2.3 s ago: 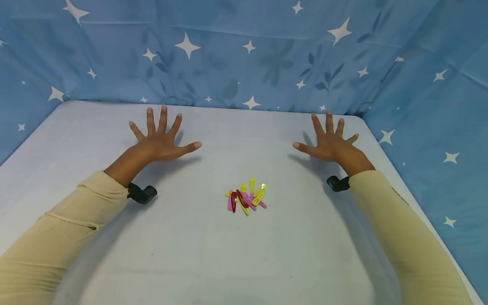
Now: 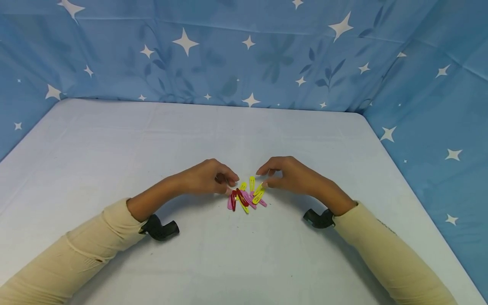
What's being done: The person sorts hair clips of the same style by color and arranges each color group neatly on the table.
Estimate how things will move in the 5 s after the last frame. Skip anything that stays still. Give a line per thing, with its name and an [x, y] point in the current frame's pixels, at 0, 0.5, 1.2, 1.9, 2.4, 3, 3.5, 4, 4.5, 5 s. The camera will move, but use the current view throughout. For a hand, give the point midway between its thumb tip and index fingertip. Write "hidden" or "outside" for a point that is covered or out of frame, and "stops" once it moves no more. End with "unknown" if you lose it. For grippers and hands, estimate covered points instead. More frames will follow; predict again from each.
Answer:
yellow hair clip: [243, 186] [243, 186] [243, 186] [243, 186] [243, 188] [234, 175] [229, 162] [228, 160] [228, 152] [229, 144]
yellow hair clip: [259, 189] [260, 190] [258, 194] [257, 189] [260, 190] [261, 184] [260, 169] [256, 160] [257, 155] [246, 146]
left hand: [238, 189] [242, 193] [240, 196] [246, 186] [247, 190] [242, 169] [235, 157] [234, 155] [234, 147] [233, 138]
right hand: [264, 181] [263, 191] [266, 193] [264, 190] [265, 191] [265, 184] [265, 170] [259, 163] [258, 154] [249, 141]

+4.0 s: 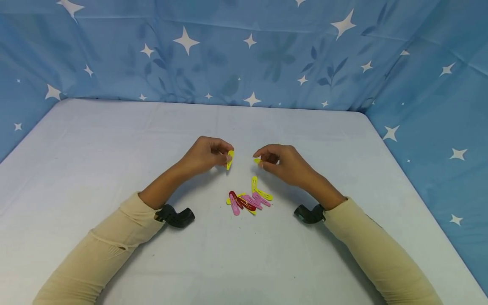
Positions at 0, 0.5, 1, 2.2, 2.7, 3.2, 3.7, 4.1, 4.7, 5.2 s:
yellow hair clip: [230, 160] [229, 152] [230, 144] [234, 136] stops
yellow hair clip: [258, 160] [258, 155] [248, 145] [242, 137] stops
left hand: [236, 155] [235, 147] [234, 138] [237, 133] [236, 133] [237, 137] stops
right hand: [261, 163] [259, 154] [250, 141] [245, 133] [244, 133] [247, 130] [250, 137] [251, 152] [256, 175] [257, 182]

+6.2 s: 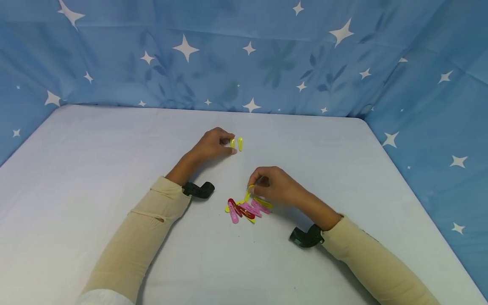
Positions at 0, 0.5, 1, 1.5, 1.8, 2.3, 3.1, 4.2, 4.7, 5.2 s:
yellow hair clip: [249, 194] [254, 185] [256, 178] [256, 168] [257, 161] [256, 151] [248, 144] stops
right hand: [254, 190] [253, 178] [257, 171] [257, 161] [258, 153] [258, 143] [250, 137] [249, 139] [250, 138] [253, 137]

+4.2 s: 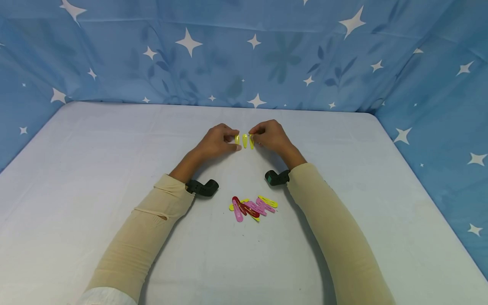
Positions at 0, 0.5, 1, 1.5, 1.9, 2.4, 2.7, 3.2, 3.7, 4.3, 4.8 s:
yellow hair clip: [269, 202] [269, 202] [269, 202] [269, 202] [269, 202] [269, 202] [269, 202] [268, 202] [264, 202] [269, 189] [267, 169]
right hand: [254, 136] [255, 135] [258, 134] [259, 144] [257, 153] [262, 180] [266, 191] [266, 200] [265, 203] [268, 189] [269, 167]

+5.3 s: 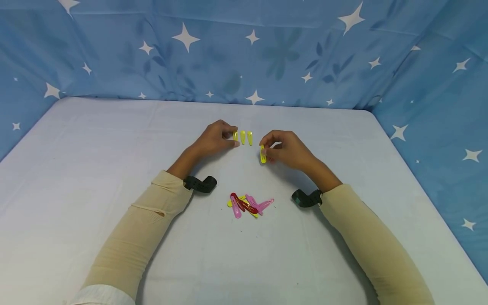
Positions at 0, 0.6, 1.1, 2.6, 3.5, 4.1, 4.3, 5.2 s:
yellow hair clip: [263, 154] [257, 139] stops
yellow hair clip: [233, 202] [233, 202] [233, 202] [233, 202] [233, 202] [232, 206] [232, 202] [245, 175]
right hand: [265, 149] [262, 133] [260, 134] [255, 152] [231, 202] [237, 205] [234, 201] [243, 171]

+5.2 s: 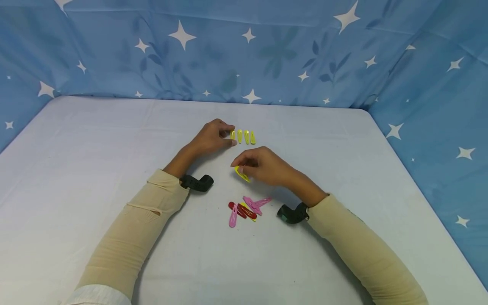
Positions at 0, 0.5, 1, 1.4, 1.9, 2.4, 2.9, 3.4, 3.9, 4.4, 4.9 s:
yellow hair clip: [242, 174] [250, 163] [258, 149] [261, 141] stops
right hand: [239, 169] [252, 156] [260, 142] [264, 134] [264, 132] [263, 132] [263, 133] [265, 130] [267, 132] [261, 142] [256, 165]

